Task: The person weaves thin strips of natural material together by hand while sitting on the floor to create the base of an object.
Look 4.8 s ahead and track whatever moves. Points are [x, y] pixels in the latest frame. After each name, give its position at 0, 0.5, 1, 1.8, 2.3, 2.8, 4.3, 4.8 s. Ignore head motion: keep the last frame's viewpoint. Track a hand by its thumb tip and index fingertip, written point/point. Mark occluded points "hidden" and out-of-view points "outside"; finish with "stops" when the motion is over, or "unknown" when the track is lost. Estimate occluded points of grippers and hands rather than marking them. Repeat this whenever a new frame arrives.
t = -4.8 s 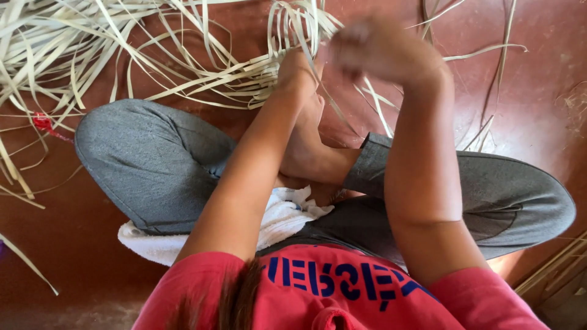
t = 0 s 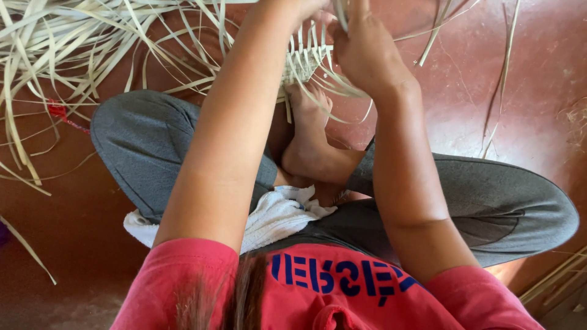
looped bunch of pale strips: [343, 18] [362, 74] [362, 73] [370, 55] [392, 33] [443, 67] [410, 67] [410, 67]
right hand: [342, 32]/[343, 0] outside outside/[333, 1] [332, 10]/[321, 20] outside outside [339, 46]/[333, 39] [340, 47]/[338, 45]

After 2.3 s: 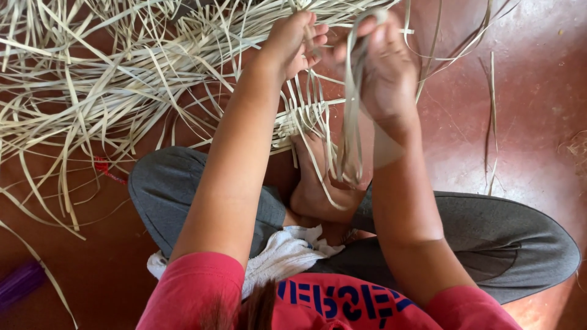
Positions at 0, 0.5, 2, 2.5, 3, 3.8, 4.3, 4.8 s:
looped bunch of pale strips: [352, 101] [409, 120] [390, 110] stops
left hand: [310, 17]/[316, 21] [311, 13]/[317, 28] [313, 97]/[321, 102] [314, 102]/[324, 104] [308, 105]/[320, 106] [320, 106]/[320, 105] [311, 103]/[317, 104] [310, 103]/[313, 99]
right hand: [374, 35]/[360, 38] [363, 51]/[358, 62] [336, 98]/[330, 93] [337, 99]/[335, 98] [331, 97]/[331, 84] [336, 94]/[328, 89] [332, 98]/[332, 100] [331, 101]/[325, 91]

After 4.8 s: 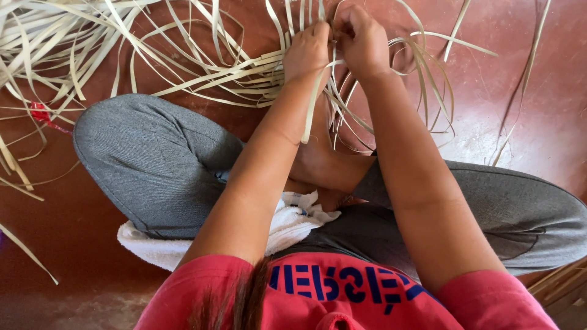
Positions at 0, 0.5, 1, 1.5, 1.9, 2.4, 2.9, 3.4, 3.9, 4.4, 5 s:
left hand: [318, 43]/[322, 38] [324, 46]/[330, 34] [317, 47]/[334, 38] [321, 42]/[324, 47] [326, 42]/[328, 47] [315, 51]/[319, 45] [321, 34]/[322, 46] [315, 43]/[319, 45] [313, 45]/[325, 38] [325, 36]/[326, 41] [326, 47]/[326, 57]
right hand: [347, 42]/[341, 29] [344, 34]/[351, 38] [337, 60]/[344, 37] [344, 39]/[340, 38] [340, 28]/[352, 32] [341, 25]/[345, 30] [351, 35]/[347, 31] [342, 27]/[345, 19] [347, 33]/[337, 24] [343, 25]/[335, 24] [338, 24]/[329, 21]

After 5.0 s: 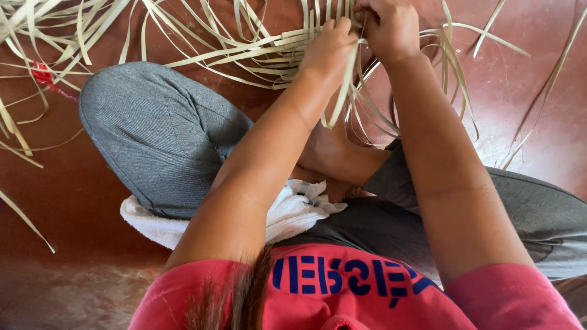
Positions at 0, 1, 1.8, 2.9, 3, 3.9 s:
left hand: [350, 37]/[348, 47] [347, 28]/[359, 29] [352, 51]/[345, 32] [341, 25]/[352, 21] [335, 26]/[353, 18] [338, 24]/[347, 17]
right hand: [366, 12]/[356, 8] [357, 8]/[359, 7] outside/[371, 1] [362, 17]/[372, 17] [366, 17]/[371, 19] [360, 30]/[375, 23]

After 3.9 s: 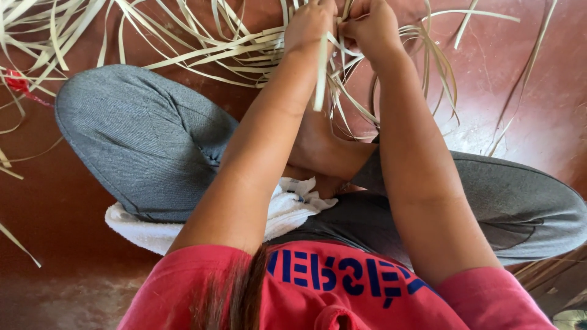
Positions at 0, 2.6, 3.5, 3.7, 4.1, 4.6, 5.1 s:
partly woven base of pale strips: [314, 32] [310, 38] [314, 48] [315, 46] [318, 43] [321, 44] [332, 41]
looped bunch of pale strips: [437, 57] [437, 57] [437, 57] [439, 63] [444, 71] [425, 63] [435, 60]
left hand: [320, 27]/[330, 20] [328, 26]/[333, 16] [333, 31]/[334, 29] [334, 22]/[338, 27] [337, 24]/[339, 22] [337, 10]/[336, 18] [334, 18]/[340, 19]

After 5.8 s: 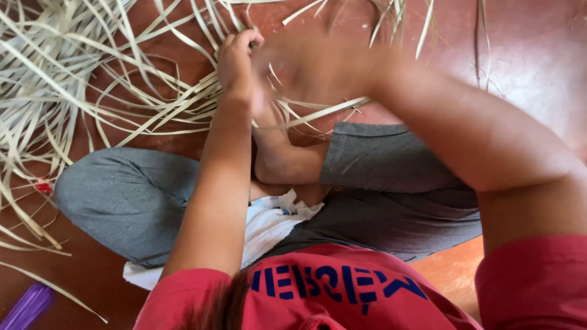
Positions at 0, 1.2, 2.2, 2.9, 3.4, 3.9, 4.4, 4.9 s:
partly woven base of pale strips: [240, 78] [131, 134] stops
single long pale strip: hidden hidden outside [273, 30] [237, 39] [240, 0] [198, 38] [154, 43]
left hand: [260, 45]/[263, 43] [225, 55]/[235, 48] [221, 77]/[231, 69] [235, 67]/[249, 60] [231, 75]/[237, 84] [164, 82]/[170, 80] [211, 64]/[218, 42] [183, 54]/[184, 72]
right hand: [283, 88]/[263, 72] outside outside [275, 24]/[287, 25] outside outside [224, 35]/[229, 35] [211, 60]/[195, 50]

